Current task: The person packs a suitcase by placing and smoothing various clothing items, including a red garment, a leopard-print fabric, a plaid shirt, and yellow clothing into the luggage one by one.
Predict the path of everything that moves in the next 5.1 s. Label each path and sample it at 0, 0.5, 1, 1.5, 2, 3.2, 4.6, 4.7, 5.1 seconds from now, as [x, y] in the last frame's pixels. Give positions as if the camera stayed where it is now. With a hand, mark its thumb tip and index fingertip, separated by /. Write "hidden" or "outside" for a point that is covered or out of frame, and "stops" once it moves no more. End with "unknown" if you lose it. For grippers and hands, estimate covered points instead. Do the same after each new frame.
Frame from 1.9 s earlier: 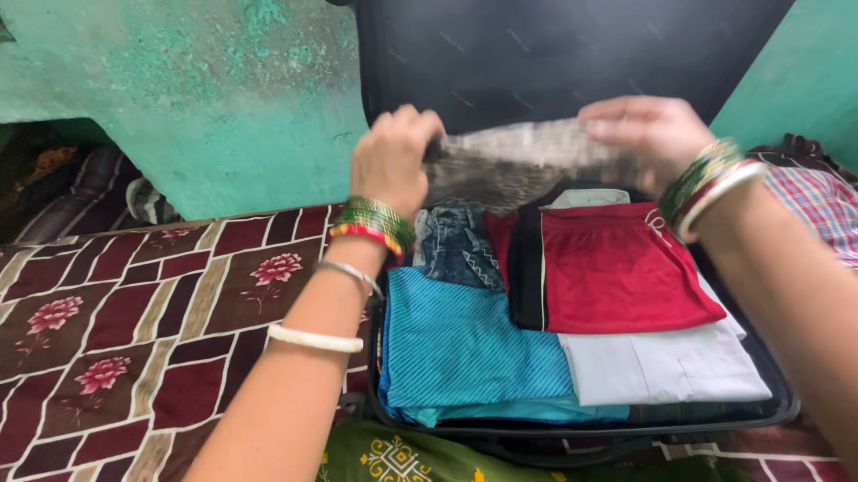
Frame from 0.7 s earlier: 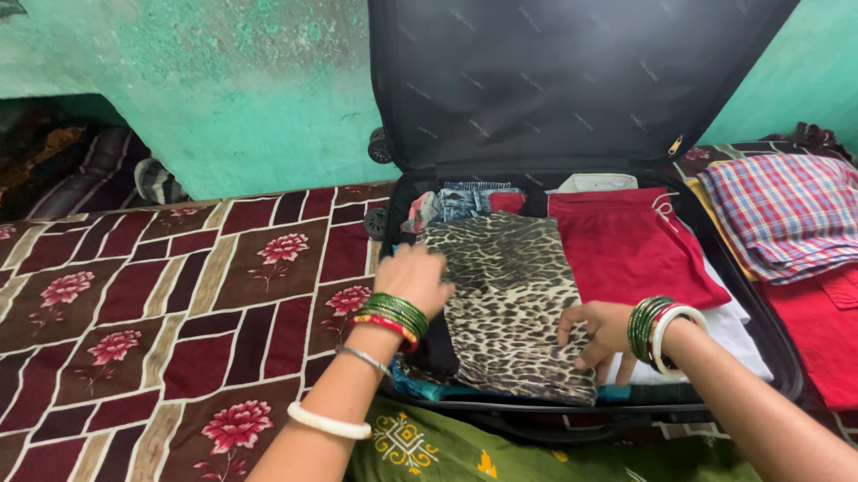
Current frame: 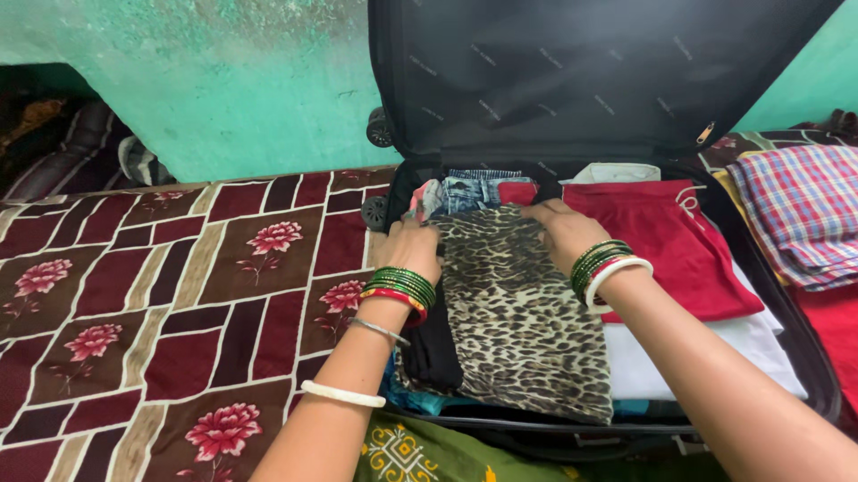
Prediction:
left hand: [440, 262]/[433, 243] [426, 246]/[417, 216] [502, 261]/[480, 220] [502, 270]/[480, 227] [501, 281]/[482, 239] [516, 290]/[488, 247] [708, 252]/[718, 203] [752, 250]/[764, 207] [853, 245]/[814, 216]
right hand: [543, 238]/[524, 213] [552, 224]/[548, 205] [504, 261]/[516, 222] [515, 256]/[524, 218] [524, 265]/[536, 227] [520, 298]/[530, 255] [715, 238]/[708, 209] [759, 222]/[756, 198] [802, 252]/[803, 229]

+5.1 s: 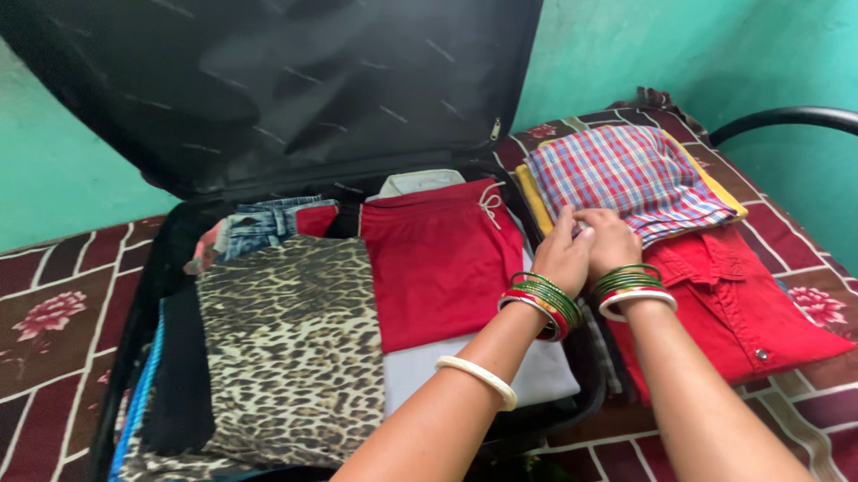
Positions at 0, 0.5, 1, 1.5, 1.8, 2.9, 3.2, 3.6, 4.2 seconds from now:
red and blue plaid shorts: [627, 179] [626, 179] [639, 119] [599, 76] [524, 126] [451, 317] [454, 318] [451, 309] [432, 292]
left hand: [589, 227]/[566, 201] [567, 218]/[556, 212] [578, 230]/[535, 202] [509, 214]/[510, 201] [321, 166]/[325, 154] [232, 448]/[253, 415] [214, 361]/[231, 340] [219, 274]/[243, 249] [331, 306]/[312, 260]
right hand: [577, 234]/[577, 212] [610, 220]/[614, 211] [701, 57]/[713, 50] outside [645, 15]/outside [516, 323]/[487, 312] [546, 287]/[499, 249] [518, 215]/[482, 199] [401, 273]/[398, 231]

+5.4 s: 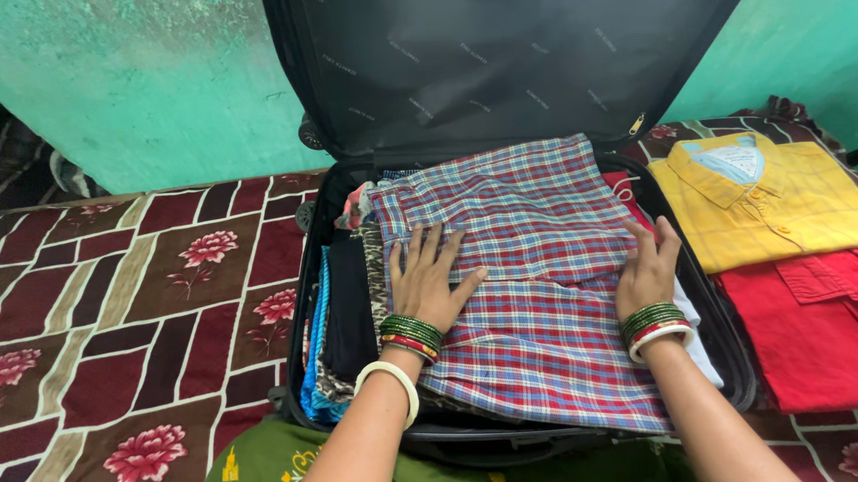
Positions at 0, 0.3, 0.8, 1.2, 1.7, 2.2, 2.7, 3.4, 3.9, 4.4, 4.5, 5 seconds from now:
red and blue plaid shorts: [526, 281] [525, 281] [525, 282] [523, 281] [521, 284] [519, 282] [525, 282] [526, 278] [532, 264] [564, 223] [573, 232] [546, 302]
left hand: [486, 272]/[458, 231] [461, 261]/[435, 226] [409, 252]/[384, 225] [407, 252]/[370, 225] [415, 260]/[368, 229] [414, 257]/[371, 230] [412, 246]/[420, 239] [416, 294]/[424, 238] [394, 238]/[392, 203] [399, 198]/[389, 174] [406, 198]/[401, 186] [415, 254]/[404, 246]
right hand: [635, 251]/[628, 223] [647, 264]/[638, 230] [636, 250]/[663, 230] [633, 258]/[666, 224] [644, 231]/[641, 245] [617, 250]/[621, 253] [622, 239]/[651, 200] [631, 257]/[626, 225] [670, 208]/[671, 188] [813, 117]/[809, 111] [841, 115]/[811, 106] [653, 227]/[669, 199]

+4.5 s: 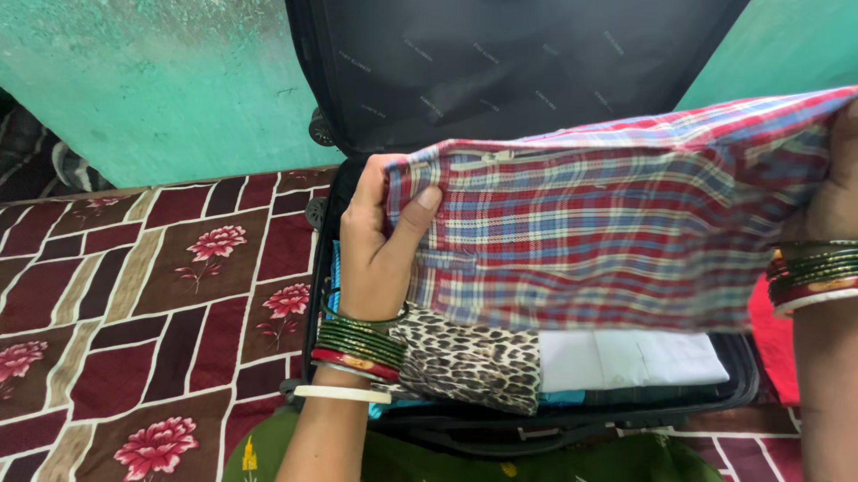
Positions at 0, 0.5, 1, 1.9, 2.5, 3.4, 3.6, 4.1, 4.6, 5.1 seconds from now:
red and blue plaid shorts: [597, 221] [557, 295] [547, 266] [553, 276] [553, 276] [540, 276] [539, 273] [547, 277] stops
left hand: [434, 187]/[427, 176] [426, 249]/[414, 241] [403, 233]/[386, 221] [434, 240]/[406, 199] [541, 302]/[507, 243] [542, 302]/[507, 244] [540, 300]/[505, 243] [535, 269]/[506, 220] [529, 260]/[499, 215] [530, 259]/[501, 215]
right hand: [848, 114]/[818, 106] [660, 224]/[676, 197] [648, 244]/[658, 177] [677, 240]/[686, 208] [571, 253]/[587, 216] [597, 195]/[594, 194] [593, 196]/[595, 177] [553, 271]/[561, 231] [576, 265]/[593, 230] [576, 273]/[594, 235]

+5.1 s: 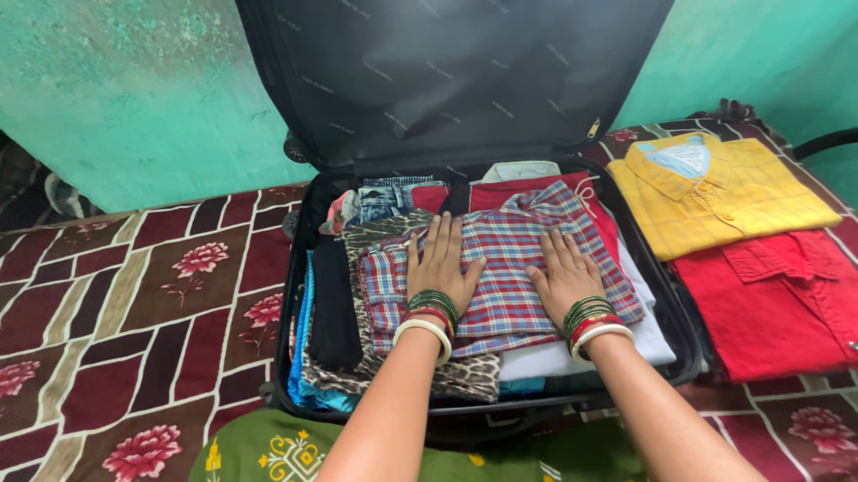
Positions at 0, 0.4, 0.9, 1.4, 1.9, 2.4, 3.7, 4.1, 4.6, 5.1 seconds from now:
red and blue plaid shorts: [504, 276] [504, 276] [504, 276] [507, 264] [507, 254] [547, 200] [690, 196] [623, 278] [571, 172] [576, 287]
left hand: [484, 258]/[457, 218] [488, 258]/[458, 220] [487, 244]/[471, 216] [494, 225]/[479, 212] [497, 182]/[476, 173] [483, 120]/[468, 114] [550, 144]/[527, 124] [493, 220]/[492, 195] [486, 208]/[502, 184] [520, 339]/[532, 315]
right hand: [530, 269]/[546, 232] [570, 302]/[578, 259] [567, 345]/[552, 289] [545, 314]/[539, 296] [593, 256]/[581, 237] [634, 172]/[656, 116] [855, 87]/outside [750, 195]/[724, 162] [669, 191]/[664, 172] [659, 312]/[652, 295]

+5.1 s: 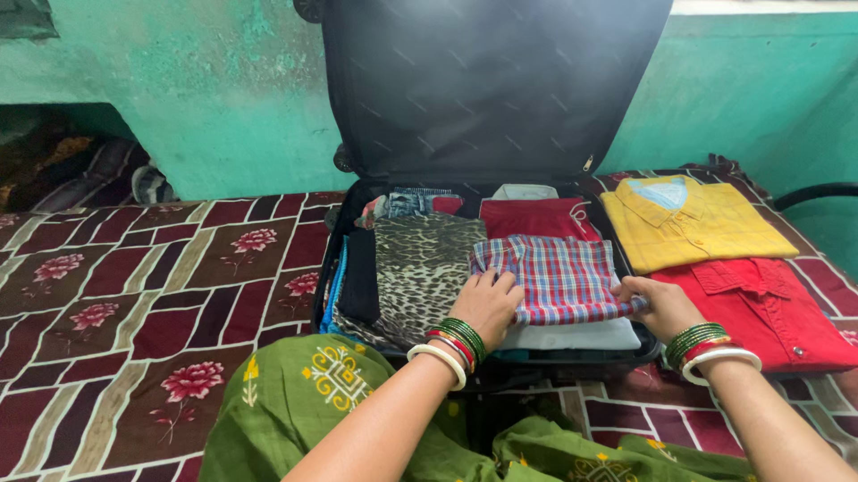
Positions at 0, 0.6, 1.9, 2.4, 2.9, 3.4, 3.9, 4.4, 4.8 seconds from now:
red and blue plaid shorts: [552, 278] [565, 292] [554, 292] stops
left hand: [503, 315]/[514, 296] [521, 308]/[514, 296] [557, 292]/[541, 246] [557, 293]/[543, 245] [557, 262]/[541, 239] [543, 259]/[533, 239] stops
right hand: [628, 315]/[623, 299] [648, 335]/[636, 320] [569, 270]/[573, 243] [566, 273]/[572, 245] [570, 273]/[576, 249] [566, 245]/[567, 242] [555, 249]/[551, 235] [550, 259]/[553, 236] [538, 288]/[543, 251]

